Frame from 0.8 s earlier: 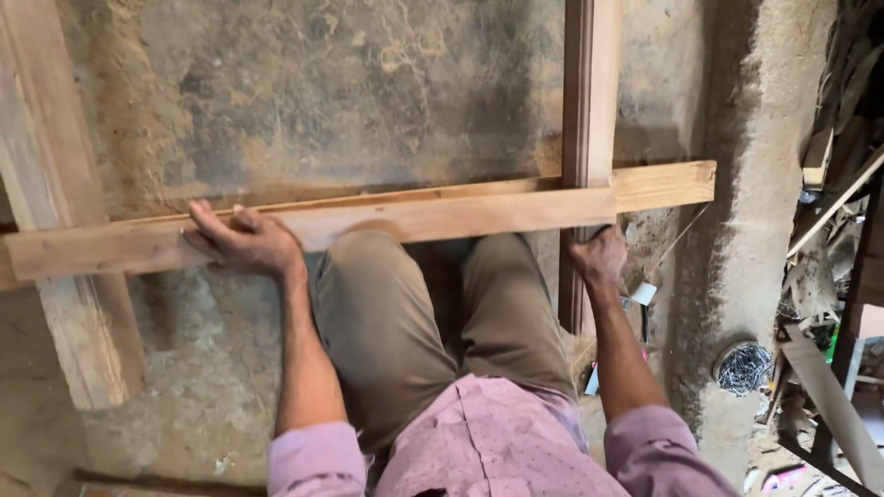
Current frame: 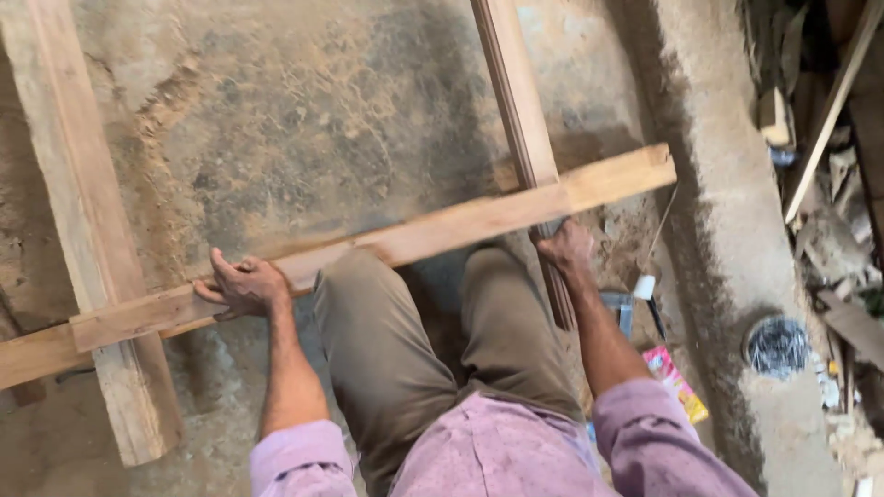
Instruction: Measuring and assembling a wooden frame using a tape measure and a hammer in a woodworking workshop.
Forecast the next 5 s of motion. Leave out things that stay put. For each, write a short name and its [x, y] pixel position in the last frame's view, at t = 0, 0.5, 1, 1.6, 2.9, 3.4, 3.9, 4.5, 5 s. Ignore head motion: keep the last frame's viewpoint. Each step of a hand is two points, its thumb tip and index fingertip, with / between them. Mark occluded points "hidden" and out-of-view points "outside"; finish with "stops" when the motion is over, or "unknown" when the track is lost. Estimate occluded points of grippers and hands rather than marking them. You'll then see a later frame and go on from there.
blue-headed hammer with wooden handle: [591, 433] [591, 433] [591, 433] [591, 433] [591, 433] [578, 431] [581, 432] [620, 418] [614, 233]
steel nail: hidden hidden hidden hidden [606, 321] [571, 218] [544, 185] [551, 208] [552, 209]
flat pinkish wooden slat: [329, 262] [393, 241] stops
left hand: [241, 263]/[217, 249] [217, 248]/[190, 233] [351, 204]/[345, 186] [537, 255]/[526, 224] [597, 319]/[597, 292] [560, 214]/[549, 191] [542, 197]/[536, 170] [550, 209]/[548, 184] [548, 213]/[546, 184]
right hand: [530, 232]/[561, 226] [588, 274]/[590, 272] [759, 348]/[785, 346] [754, 355]/[766, 344] [598, 326]/[599, 319] [580, 425]/[598, 422] [582, 428]/[598, 439] [612, 416]/[611, 417] [596, 271]/[600, 280]

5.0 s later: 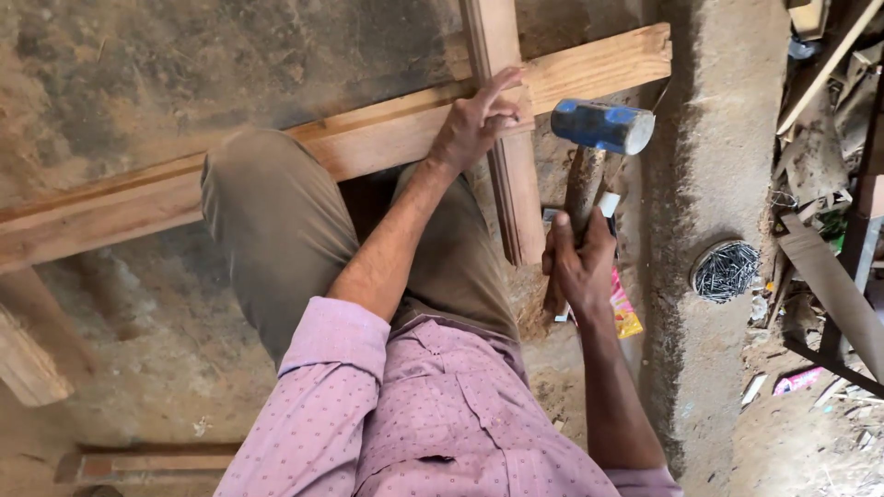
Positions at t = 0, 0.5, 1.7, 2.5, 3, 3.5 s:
blue-headed hammer with wooden handle: [587, 173] [575, 156] [819, 291] [807, 269] [858, 283] [721, 113]
left hand: [507, 116]/[510, 64] [512, 107]/[510, 63] [454, 84]/[437, 102] stops
right hand: [555, 216]/[559, 225] [545, 199]/[563, 209] [693, 251]/[693, 203] [561, 221]/[574, 224] [580, 191]/[583, 198] [631, 198]/[618, 202]

